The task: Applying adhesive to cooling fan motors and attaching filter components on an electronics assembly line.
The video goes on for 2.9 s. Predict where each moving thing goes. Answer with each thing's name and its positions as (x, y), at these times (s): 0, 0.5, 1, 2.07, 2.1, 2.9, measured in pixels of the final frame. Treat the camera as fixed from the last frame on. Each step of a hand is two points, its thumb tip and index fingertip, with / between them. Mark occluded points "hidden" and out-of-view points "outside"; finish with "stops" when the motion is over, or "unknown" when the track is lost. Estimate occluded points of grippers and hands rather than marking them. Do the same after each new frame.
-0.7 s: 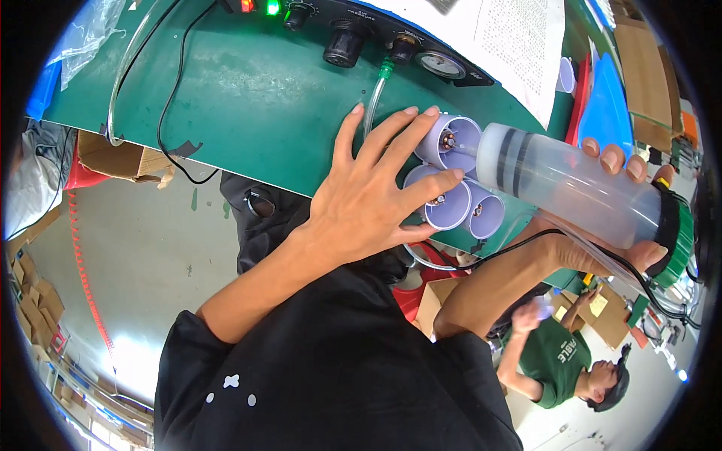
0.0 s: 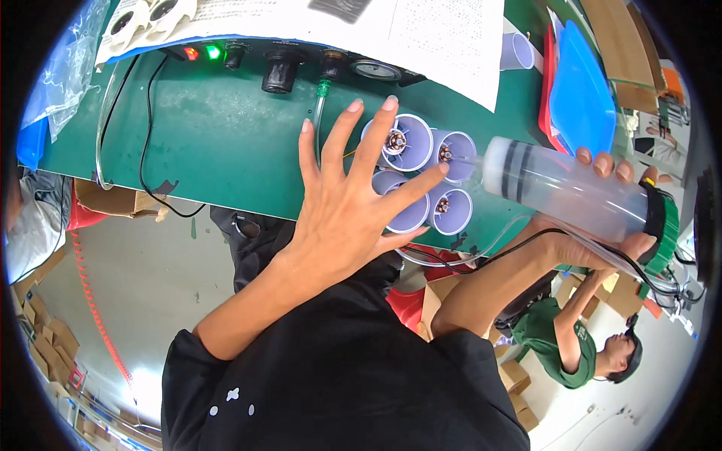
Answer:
translucent adhesive syringe with green cap: (575, 192) (566, 187) (568, 188) (555, 243) stops
left hand: (406, 225)/(435, 175) (408, 222)/(436, 176) (410, 223)/(439, 173) (424, 233)/(439, 195) stops
right hand: (644, 266)/(647, 178) (638, 245)/(638, 161) (639, 246)/(644, 155) (609, 310)/(631, 208) stops

